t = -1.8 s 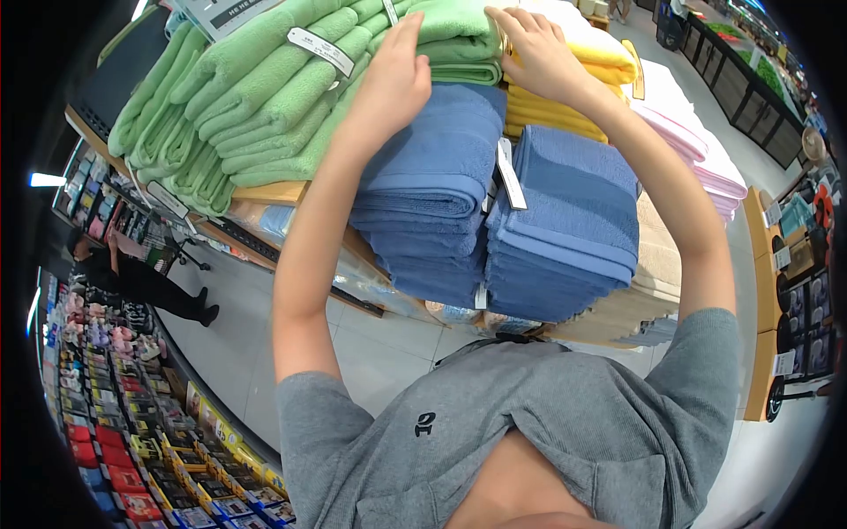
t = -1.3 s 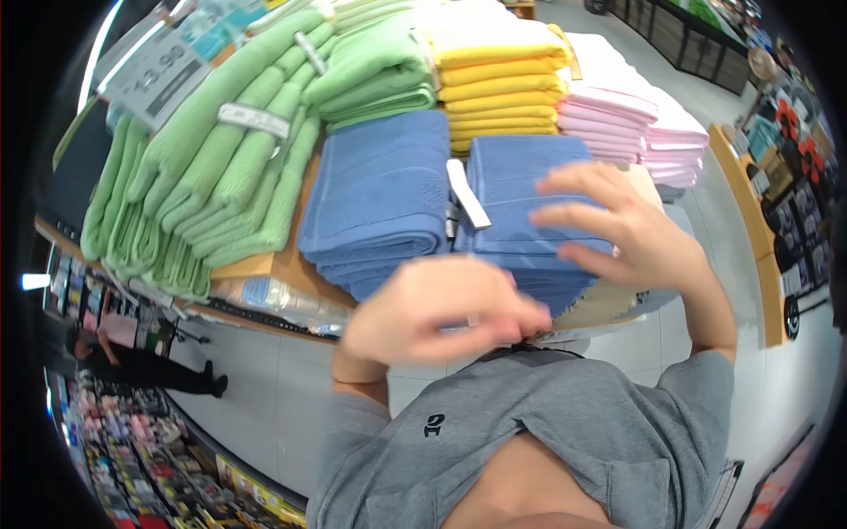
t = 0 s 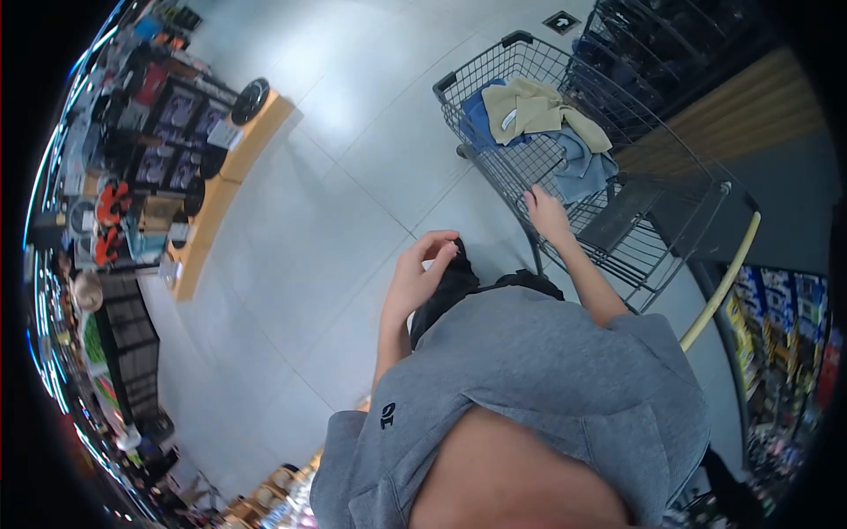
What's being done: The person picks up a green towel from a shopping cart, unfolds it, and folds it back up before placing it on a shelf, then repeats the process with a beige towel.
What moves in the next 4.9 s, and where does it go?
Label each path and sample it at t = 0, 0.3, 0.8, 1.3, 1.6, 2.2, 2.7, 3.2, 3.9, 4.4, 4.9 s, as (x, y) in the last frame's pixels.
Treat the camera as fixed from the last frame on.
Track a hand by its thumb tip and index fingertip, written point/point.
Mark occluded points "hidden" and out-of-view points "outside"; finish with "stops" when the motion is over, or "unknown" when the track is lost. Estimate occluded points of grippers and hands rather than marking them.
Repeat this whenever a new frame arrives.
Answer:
beige towel: (536, 110) (536, 110) (536, 110) (534, 108) (540, 107) (554, 124) (429, 172) (240, 315) (204, 407) (229, 484) (228, 525)
left hand: (452, 247)/(455, 237) (428, 179)/(434, 175) (495, 100)/(492, 95) (494, 103)/(493, 91) (511, 111)/(514, 109) (493, 88)/(497, 84) (419, 139)/(433, 143) (219, 318)/(214, 330) (188, 417)/(190, 424) outside outside
right hand: (525, 196)/(531, 195) (529, 194)/(537, 200) (541, 157)/(538, 165) (509, 145)/(510, 151) (521, 141)/(519, 147) (570, 124)/(573, 127) (391, 192)/(419, 203) (220, 316)/(225, 334) (183, 395)/(201, 413) (184, 433)/(188, 437) (169, 509)/(178, 517)

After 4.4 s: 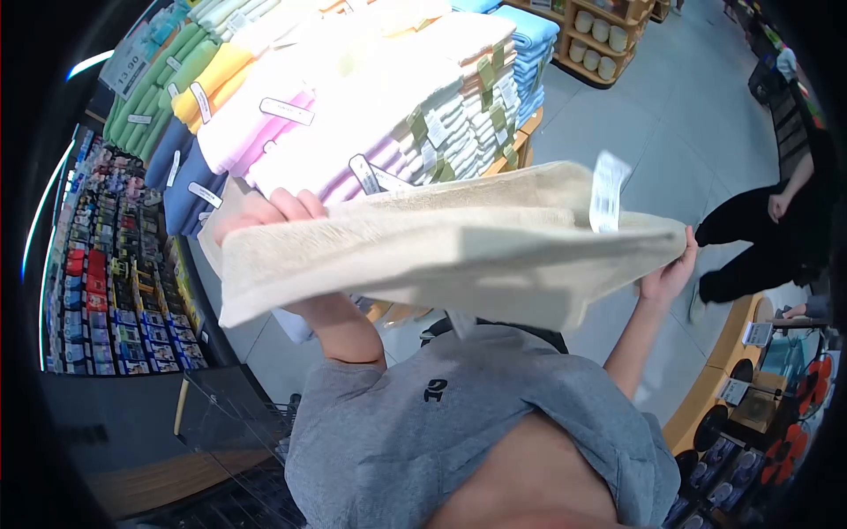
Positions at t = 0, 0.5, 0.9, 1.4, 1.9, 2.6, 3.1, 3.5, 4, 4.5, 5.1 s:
beige towel: (450, 251) (520, 24) (340, 50) (360, 58) (347, 60) (327, 67) (314, 35) outside (362, 56) (368, 71) (354, 60)
left hand: (235, 258)/(255, 228) (144, 187)/(147, 148) (233, 197)/(232, 194) (253, 102)/(224, 106) (199, 56)/(200, 67) (139, 115)/(136, 128) (89, 95)/(87, 103) unknown
right hand: (691, 233)/(680, 226) outside outside outside outside outside outside unknown

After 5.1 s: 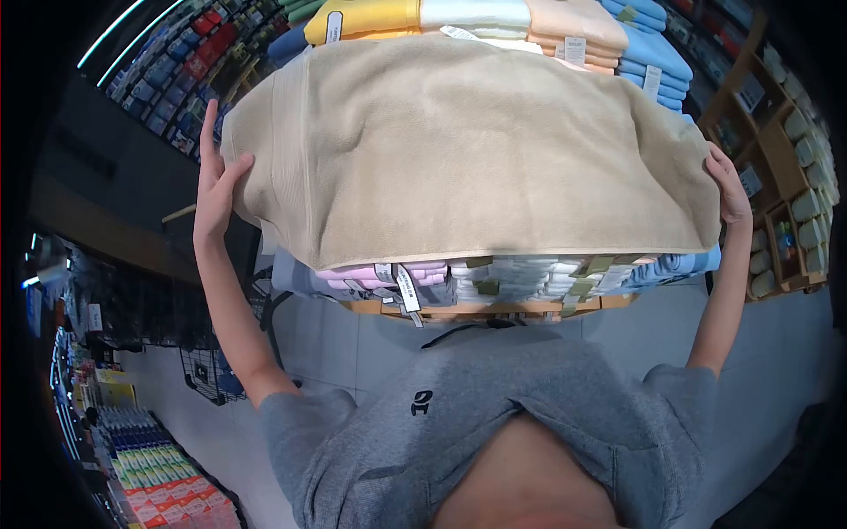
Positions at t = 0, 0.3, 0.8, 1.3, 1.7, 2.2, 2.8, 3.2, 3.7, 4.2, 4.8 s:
beige towel: (470, 152) (472, 157) (462, 155) (470, 151) (472, 153) (484, 151) (474, 201) (473, 209) (346, 165) (391, 102) (454, 36)
left hand: (248, 147)/(238, 106) (253, 93)/(270, 86) (263, 76)/(254, 66) (271, 51)/(261, 38) (238, 46)/(239, 42) (231, 36)/(249, 31) (399, 52)/(412, 48) (412, 69)/(420, 63) (104, 67)/(126, 41) unknown
right hand: (707, 156)/(690, 142) (666, 114)/(660, 135) (654, 134)/(651, 150) (640, 122)/(649, 134) (701, 65)/(703, 66) (729, 10)/outside (422, 58)/(425, 43) (421, 59)/(429, 45) (541, 54)/(554, 48) unknown

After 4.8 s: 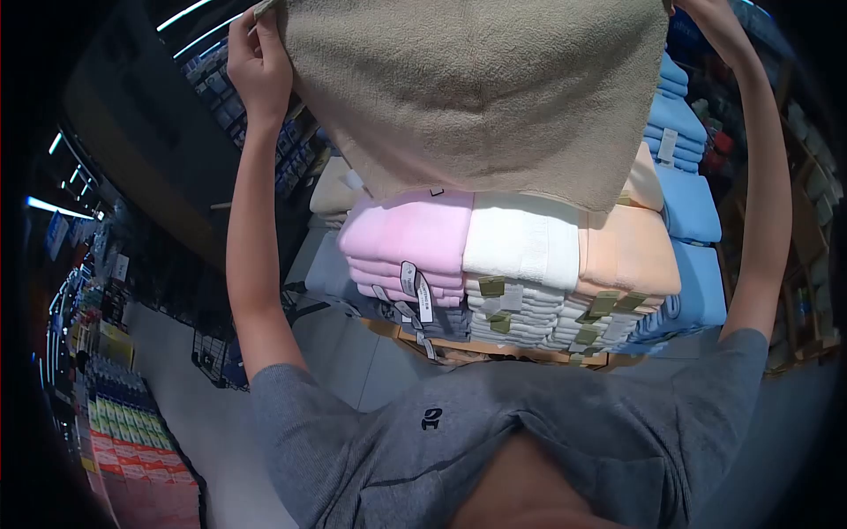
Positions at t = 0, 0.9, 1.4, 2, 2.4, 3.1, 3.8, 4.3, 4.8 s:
beige towel: (476, 93) (620, 171) (592, 150) (577, 152) (576, 165) (599, 169) (614, 146) (592, 158) (570, 155)
left hand: (268, 15)/(270, 7) (449, 3)/(457, 5) outside (539, 9)/(555, 0) (562, 13)/outside outside outside (418, 7)/(433, 9) (421, 19)/(434, 16)
right hand: outside (775, 55)/(760, 30) (699, 1)/outside (562, 6)/outside outside (798, 90)/(791, 74) unknown

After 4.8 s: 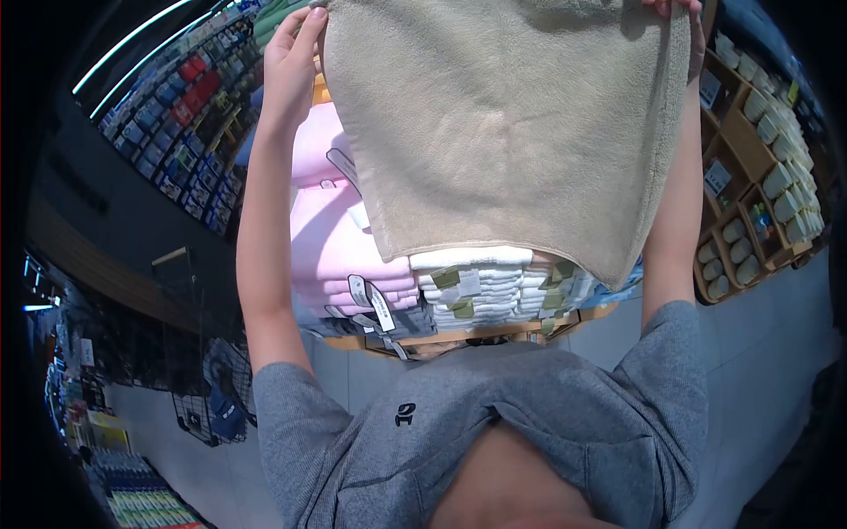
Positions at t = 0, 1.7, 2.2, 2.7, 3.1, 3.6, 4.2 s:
beige towel: (503, 126) hidden (428, 132) (435, 28) (474, 184) (474, 193) (482, 122)

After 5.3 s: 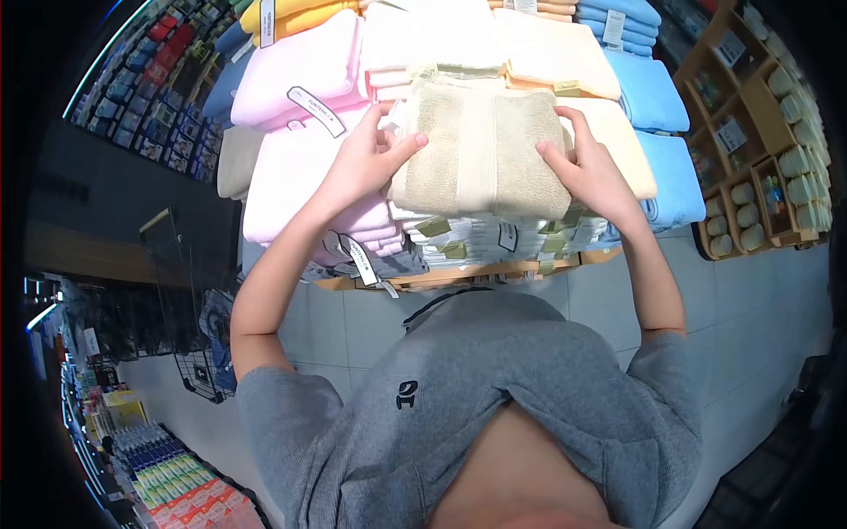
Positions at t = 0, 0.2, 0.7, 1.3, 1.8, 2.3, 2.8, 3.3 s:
beige towel: (480, 151) (481, 148) (487, 137) (266, 329) (206, 329) (187, 250) (224, 146) (219, 154)
left hand: (420, 141)/(394, 111) (423, 135)/(392, 122) (417, 136)/(404, 137) (237, 343)/(247, 327) (191, 356)/(188, 337) (174, 260)/(180, 248) (207, 144)/(217, 147) (205, 142)/(197, 124)
right hand: (538, 148)/(563, 114) (538, 138)/(568, 103) (554, 117)/(519, 96) (245, 308)/(242, 242) (208, 300)/(217, 283) (183, 231)/(194, 197) (232, 134)/(238, 118) (232, 134)/(234, 118)

